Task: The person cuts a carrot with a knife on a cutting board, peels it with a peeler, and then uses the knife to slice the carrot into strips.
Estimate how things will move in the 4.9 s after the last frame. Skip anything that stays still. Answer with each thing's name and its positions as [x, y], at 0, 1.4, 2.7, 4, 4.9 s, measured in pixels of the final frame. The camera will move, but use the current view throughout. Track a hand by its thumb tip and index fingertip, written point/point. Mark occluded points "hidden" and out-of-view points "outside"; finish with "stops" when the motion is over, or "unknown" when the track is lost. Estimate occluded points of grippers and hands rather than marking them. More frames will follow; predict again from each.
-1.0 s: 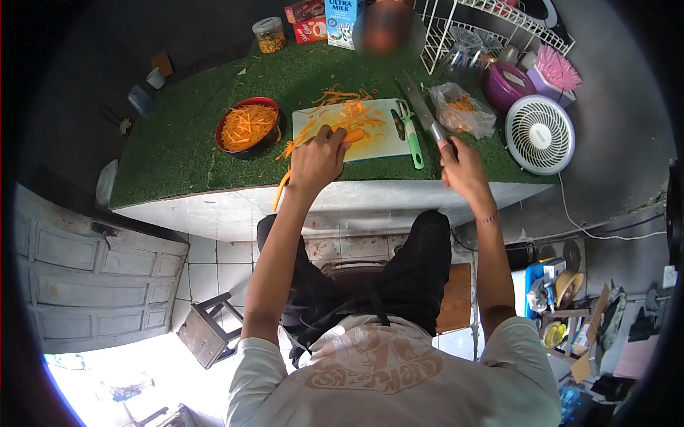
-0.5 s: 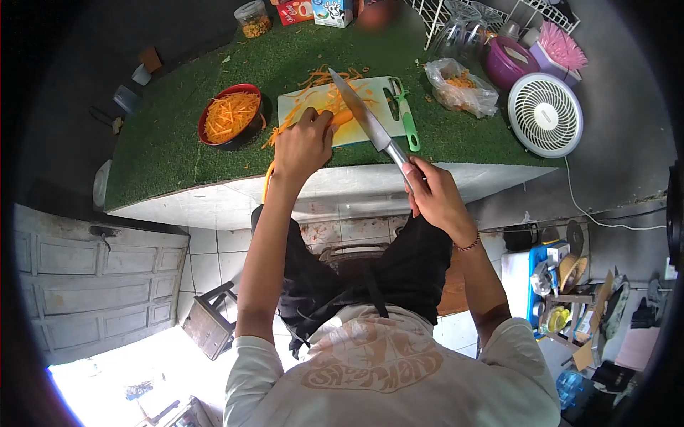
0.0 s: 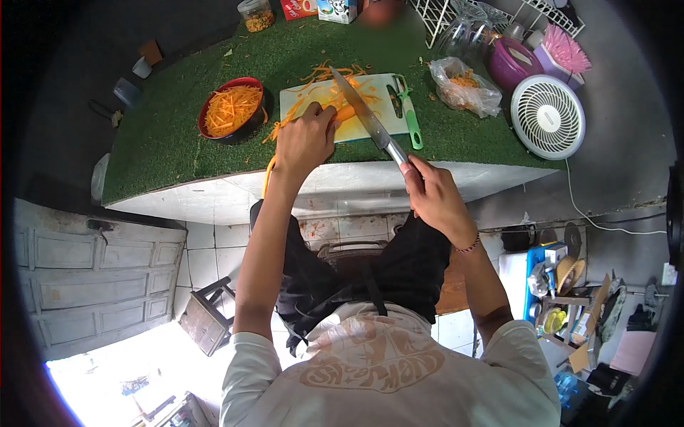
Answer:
steel kitchen knife: [375, 127] [439, 127] [369, 137] [441, 117] [431, 108]
long peeled carrot: [306, 129] [256, 89] [219, 90] [199, 100] [207, 106]
left hand: [336, 122]/[330, 115] [218, 70]/[219, 59] [172, 82]/[171, 71] [232, 75]/[229, 57] [268, 158]/[257, 140]
right hand: [403, 170]/[407, 174] [445, 156]/[446, 152] [402, 170]/[394, 180] [451, 156]/[460, 143] [427, 125]/[439, 104]

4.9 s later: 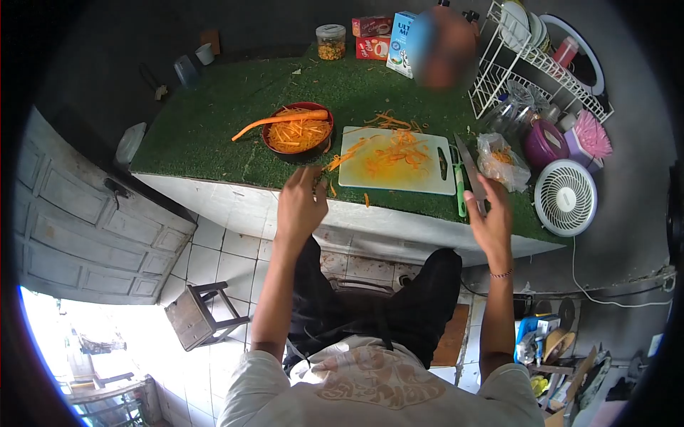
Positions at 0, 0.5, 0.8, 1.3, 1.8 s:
steel kitchen knife: [473, 177] [478, 192] stops
bunch of thin carrot strips: [340, 160] [341, 159] [341, 162] [372, 162] hidden
left hand: [325, 186]/[320, 167] [334, 187]/[330, 166] [328, 177]/[325, 170] [369, 156]/[371, 149] [316, 171]/[314, 163]
right hand: [469, 192]/[482, 176] [392, 206]/[396, 190] [369, 205]/[369, 198] [405, 165]/[400, 159] [352, 159]/[347, 150]

